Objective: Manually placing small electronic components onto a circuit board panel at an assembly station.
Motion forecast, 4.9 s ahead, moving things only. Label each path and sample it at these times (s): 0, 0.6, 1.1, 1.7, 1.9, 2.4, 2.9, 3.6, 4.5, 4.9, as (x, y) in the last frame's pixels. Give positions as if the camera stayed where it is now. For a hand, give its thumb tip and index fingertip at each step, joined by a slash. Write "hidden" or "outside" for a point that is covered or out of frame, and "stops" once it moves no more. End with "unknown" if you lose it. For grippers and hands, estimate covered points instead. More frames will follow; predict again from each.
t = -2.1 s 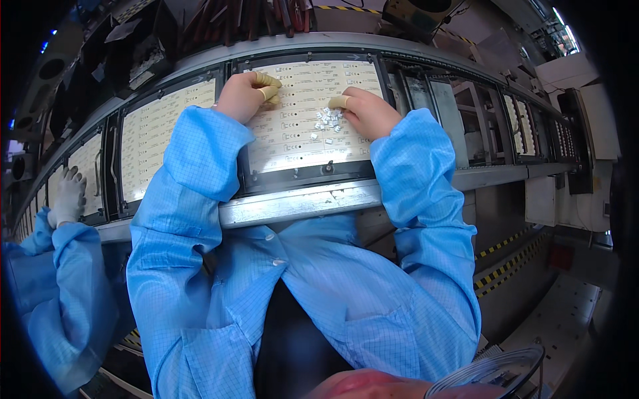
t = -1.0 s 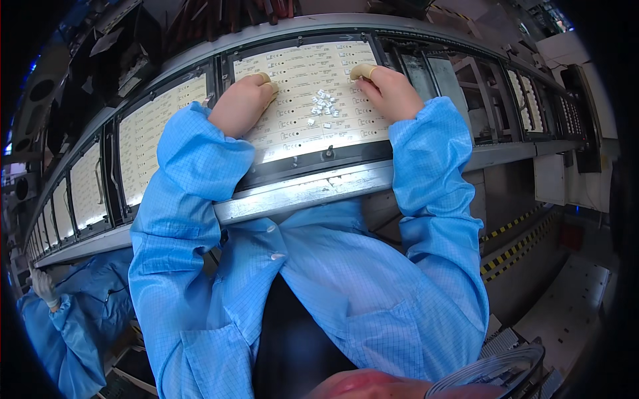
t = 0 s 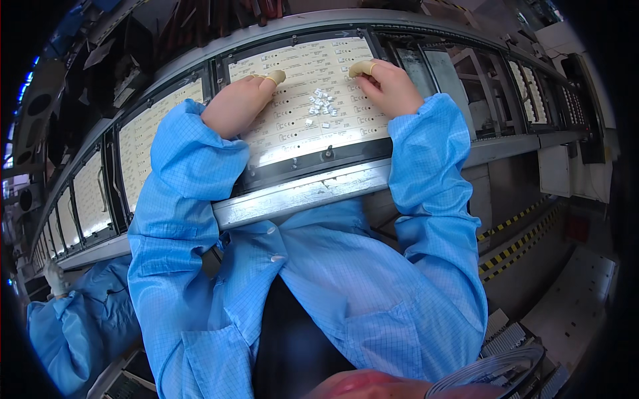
left hand: (268, 95)/(276, 78) (270, 102)/(282, 88) (292, 91)/(296, 81) (311, 93)/(321, 82) (293, 87)/(299, 77) (270, 104)/(275, 97) (268, 108)/(270, 105) (274, 108)/(275, 102) (273, 108)/(273, 103) (270, 107)/(268, 102)
right hand: (359, 79)/(353, 71) (357, 82)/(350, 75) (353, 80)/(349, 73) (351, 82)/(347, 76) (344, 89)/(342, 81) (347, 96)/(348, 90) (357, 93)/(354, 84) (356, 89)/(354, 82) (358, 93)/(353, 83) (365, 96)/(361, 85)

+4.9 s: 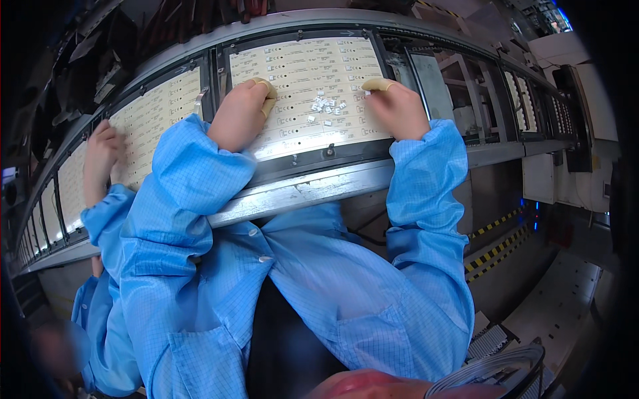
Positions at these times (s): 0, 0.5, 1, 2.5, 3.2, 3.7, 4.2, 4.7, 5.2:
small white electronic component: hidden hidden hidden (332, 105) (350, 100) (349, 103) hidden hidden hidden
small white electronic component: hidden hidden hidden hidden hidden hidden (318, 113) (333, 113) (348, 113)
left hand: (272, 102)/(270, 97) (265, 103)/(268, 96) (273, 99)/(280, 92) (266, 108)/(271, 102) (262, 110)/(268, 104) (275, 112)/(278, 104) (293, 110)/(296, 104) (249, 119)/(252, 114) (254, 122)/(257, 108)
right hand: (369, 98)/(366, 86) (364, 97)/(361, 86) (359, 97)/(357, 88) (337, 109)/(334, 99) (350, 103)/(349, 93) (352, 106)/(350, 98) (326, 120)/(329, 109) (303, 127)/(304, 125) (354, 115)/(350, 107)

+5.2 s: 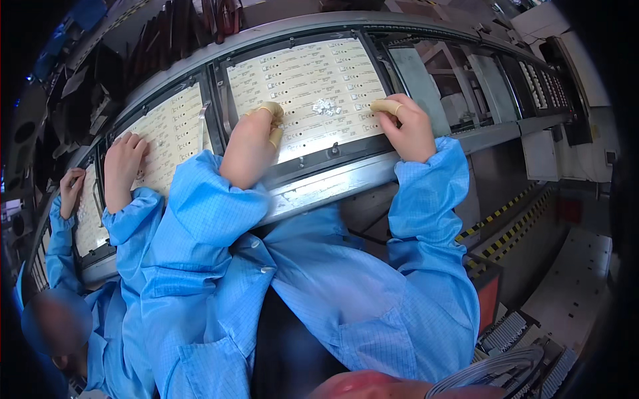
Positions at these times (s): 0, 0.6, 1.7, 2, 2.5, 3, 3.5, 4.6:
small white electronic component: hidden hidden hidden (343, 110) (373, 112) (377, 124) (374, 127) hidden
left hand: (278, 131)/(278, 115) (279, 129)/(280, 118) (280, 127)/(281, 118) (283, 133)/(286, 122) (316, 107)/(318, 97) (295, 118)/(299, 109) (273, 133)/(280, 126) (296, 144)/(297, 134)
right hand: (380, 115)/(376, 107) (378, 113)/(373, 99) (359, 123)/(356, 111) (350, 116)/(349, 106) (372, 115)/(369, 106) (378, 128)/(375, 118) (377, 129)/(374, 122) (341, 109)/(340, 103)

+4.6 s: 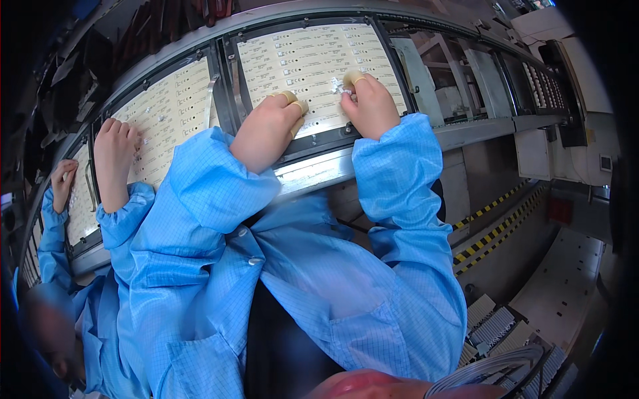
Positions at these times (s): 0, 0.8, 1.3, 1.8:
small white electronic component: (346, 92) (350, 98) (306, 121) hidden
left hand: (303, 122)/(304, 112) (297, 121)/(299, 113) (297, 120)/(300, 112) (253, 125)/(255, 111)
right hand: (347, 92)/(347, 86) (355, 102)/(350, 93) (315, 131)/(311, 121) (316, 132)/(309, 123)

